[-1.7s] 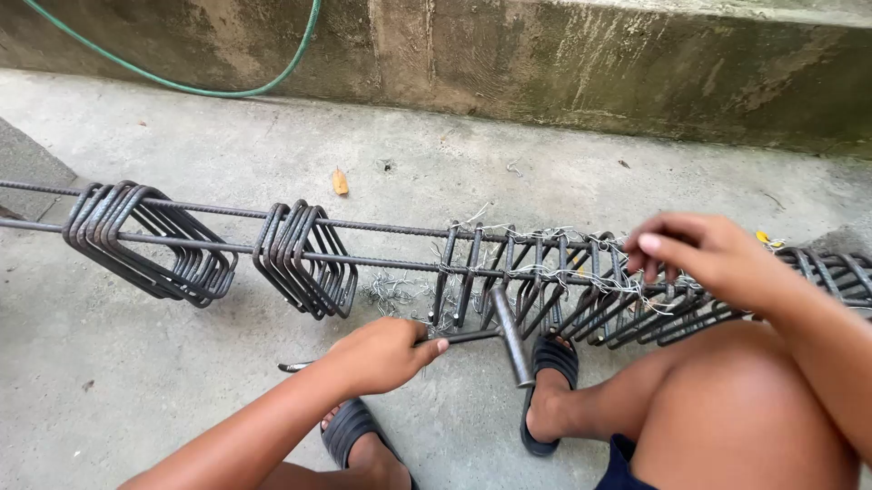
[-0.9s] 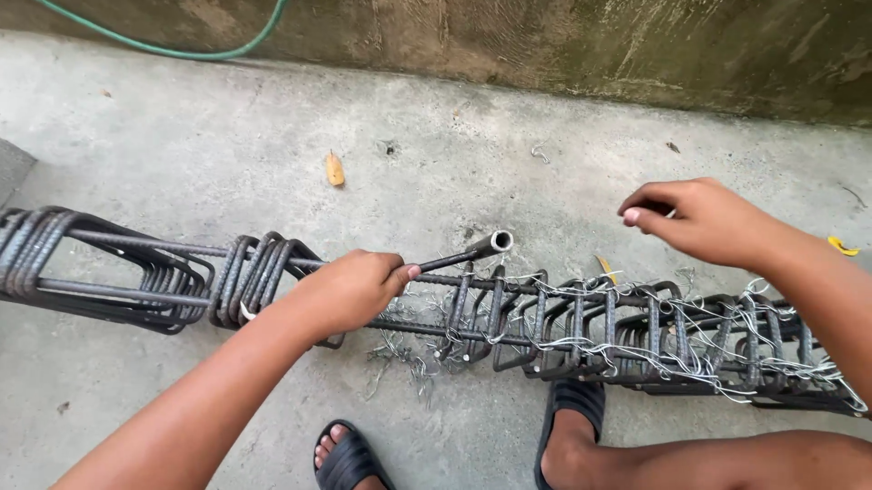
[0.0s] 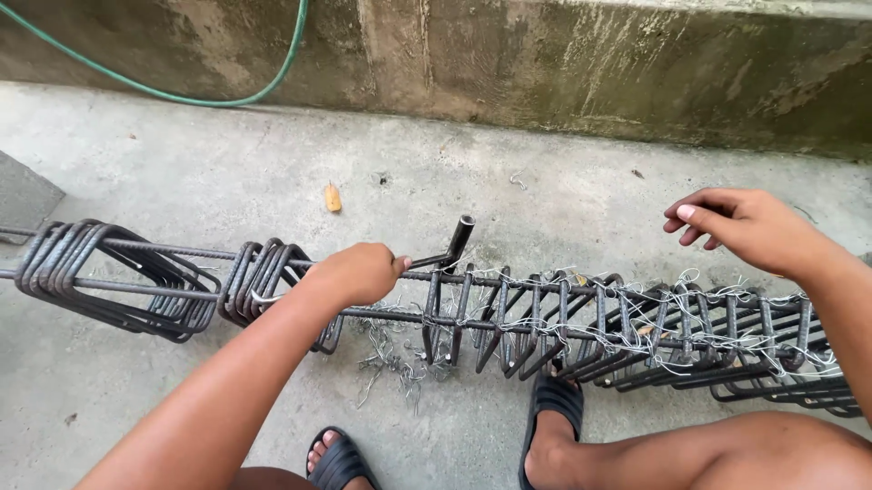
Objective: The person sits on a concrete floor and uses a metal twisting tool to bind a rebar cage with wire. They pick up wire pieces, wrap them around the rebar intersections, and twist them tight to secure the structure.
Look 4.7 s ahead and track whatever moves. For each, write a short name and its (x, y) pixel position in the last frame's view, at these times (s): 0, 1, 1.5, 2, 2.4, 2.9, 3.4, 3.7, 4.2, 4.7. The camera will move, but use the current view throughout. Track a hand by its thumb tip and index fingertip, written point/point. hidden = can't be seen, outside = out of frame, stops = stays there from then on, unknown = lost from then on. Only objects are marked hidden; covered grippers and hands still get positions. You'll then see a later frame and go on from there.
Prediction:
T-shaped metal twisting tool: (431, 261) (495, 298) (605, 292) (631, 359) (509, 300) (461, 235) (474, 278) (475, 299) (495, 313) (528, 321)
left hand: (403, 260)/(375, 285) (386, 296)/(386, 302) (362, 327)/(357, 300) (451, 316)/(475, 251) (442, 302)/(429, 277) (393, 276)/(392, 250) (426, 345)/(412, 272) stops
right hand: (688, 213)/(672, 221) (514, 287)/(507, 287) (674, 279)/(636, 268) (609, 340)/(643, 386) (523, 262)/(513, 315) (548, 260)/(582, 288) (539, 283)/(571, 292) (540, 299)/(575, 301) (573, 295)/(613, 291) (592, 300)/(621, 303)

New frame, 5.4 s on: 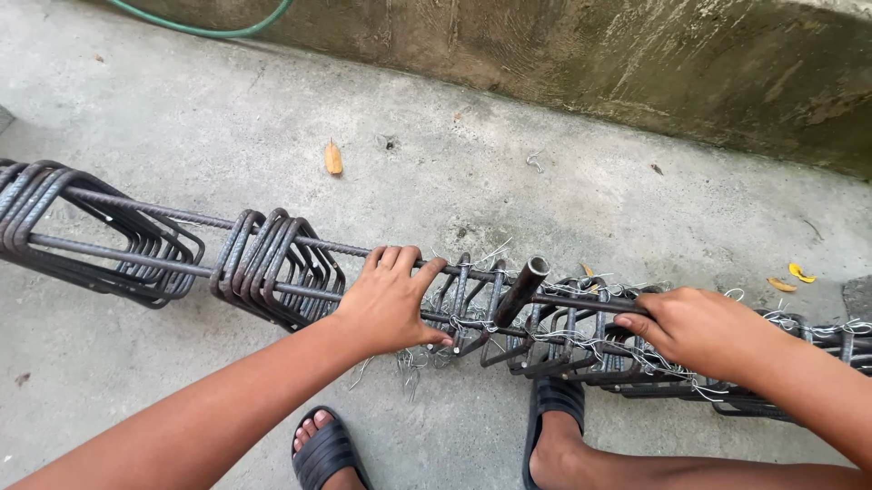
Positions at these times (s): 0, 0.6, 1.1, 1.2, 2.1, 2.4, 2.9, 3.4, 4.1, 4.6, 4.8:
T-shaped metal twisting tool: (559, 301) (582, 308) (598, 314) (613, 306) (594, 308) (533, 337) (578, 289) (520, 328) (552, 325) (576, 294) (563, 293)
left hand: (453, 345)/(440, 255) (452, 345)/(441, 254) (453, 343)/(441, 253) (453, 343)/(442, 252) (460, 343)/(441, 252) (461, 343)/(442, 252) (456, 340)/(441, 250) (458, 343)/(442, 248) (461, 340)/(442, 248) (473, 326)/(445, 256) (485, 322)/(445, 258)
right hand: (622, 320)/(658, 331) (662, 321)/(703, 321) (664, 324)/(701, 321) (672, 320)/(695, 320) (669, 325)/(698, 333) (629, 340)/(677, 333) (663, 308)/(707, 314) (609, 334)/(651, 333) (625, 313)/(661, 307) (624, 284)/(656, 277) (627, 284)/(660, 287)

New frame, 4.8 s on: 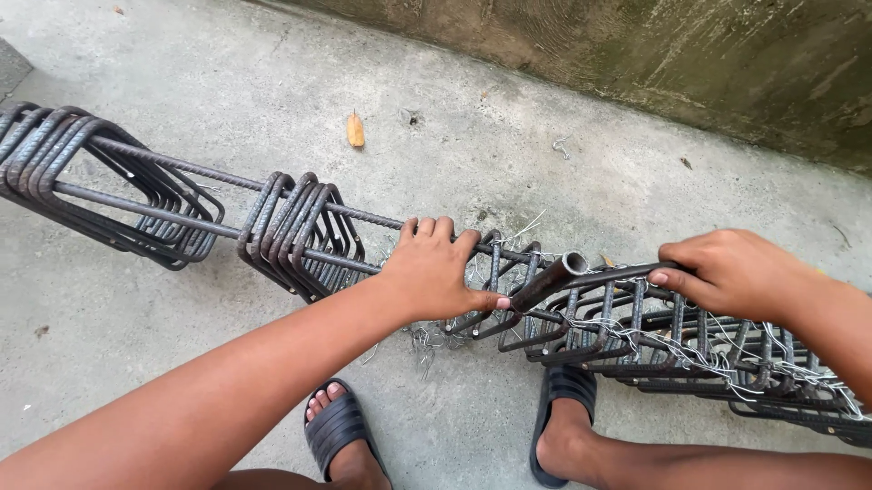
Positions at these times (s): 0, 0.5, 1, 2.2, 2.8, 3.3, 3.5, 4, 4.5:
T-shaped metal twisting tool: (586, 280) (660, 315) (625, 291) (608, 272) (604, 258) (593, 249) (605, 250) (631, 232) (553, 299)
left hand: (507, 305)/(468, 237) (504, 300)/(462, 233) (505, 294)/(460, 233) (503, 298)/(456, 240) (502, 297)/(457, 239) (503, 298)/(458, 240) (506, 297)/(459, 239) (497, 322)/(483, 226) (479, 321)/(486, 226)
right hand: (655, 275)/(689, 280) (721, 308)/(744, 316) (702, 301)/(743, 311) (683, 297)/(710, 318) (686, 296)/(708, 323) (673, 297)/(691, 340) (674, 299)/(695, 341) (703, 282)/(720, 319) (656, 305)/(697, 311)

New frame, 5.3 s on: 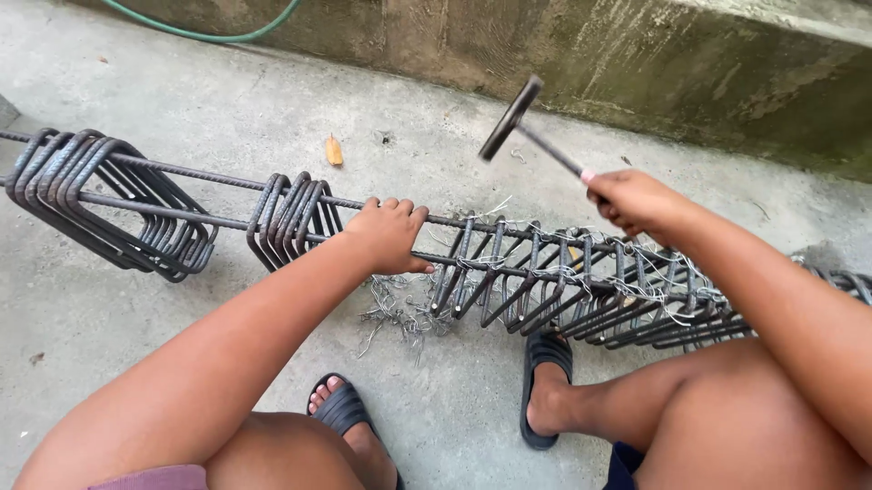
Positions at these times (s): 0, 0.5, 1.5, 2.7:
T-shaped metal twisting tool: (535, 140) (555, 159) (495, 220) (715, 186)
left hand: (433, 268)/(421, 211) (427, 263)/(416, 204) (426, 262)/(418, 204) (401, 266)/(410, 219)
right hand: (587, 182)/(597, 206) (616, 185)/(646, 215) (565, 220)/(596, 226) (707, 165)/(716, 167)

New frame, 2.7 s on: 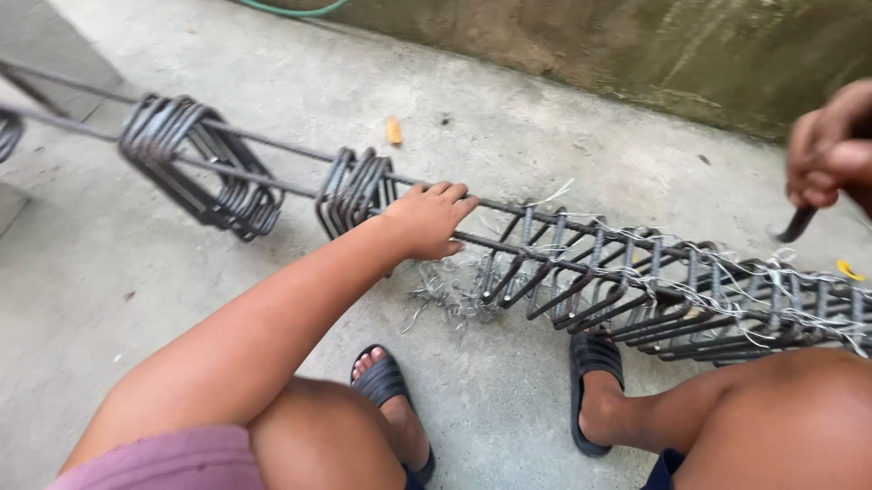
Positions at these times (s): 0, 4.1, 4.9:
left hand: (456, 245)/(469, 200) (456, 239)/(459, 238) (403, 278)/(393, 278)

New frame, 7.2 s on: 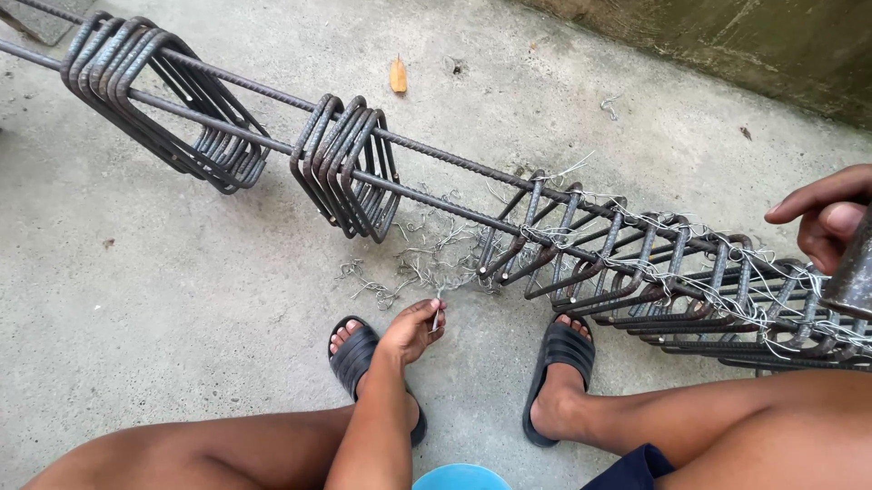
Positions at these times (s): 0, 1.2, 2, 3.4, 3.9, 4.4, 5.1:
T-shaped metal twisting tool: (854, 269) (842, 171) outside (824, 183) (865, 206) outside (851, 205)
piece of tie wire: (437, 312) (418, 285) (432, 317) (453, 291) (447, 235) (440, 256) (430, 284)
left hand: (435, 302)/(442, 304) (424, 288)/(426, 280) (430, 312)/(438, 316) (458, 296)/(456, 289) (435, 275)/(425, 274) (426, 257)/(423, 259) (427, 287)/(422, 285)
right hand: (826, 213)/(773, 216) (777, 175)/(728, 181) (836, 206)/(788, 204) (768, 204)/(731, 206) (804, 224)/(765, 227) (817, 230)/(782, 231) (789, 226)/(758, 225)

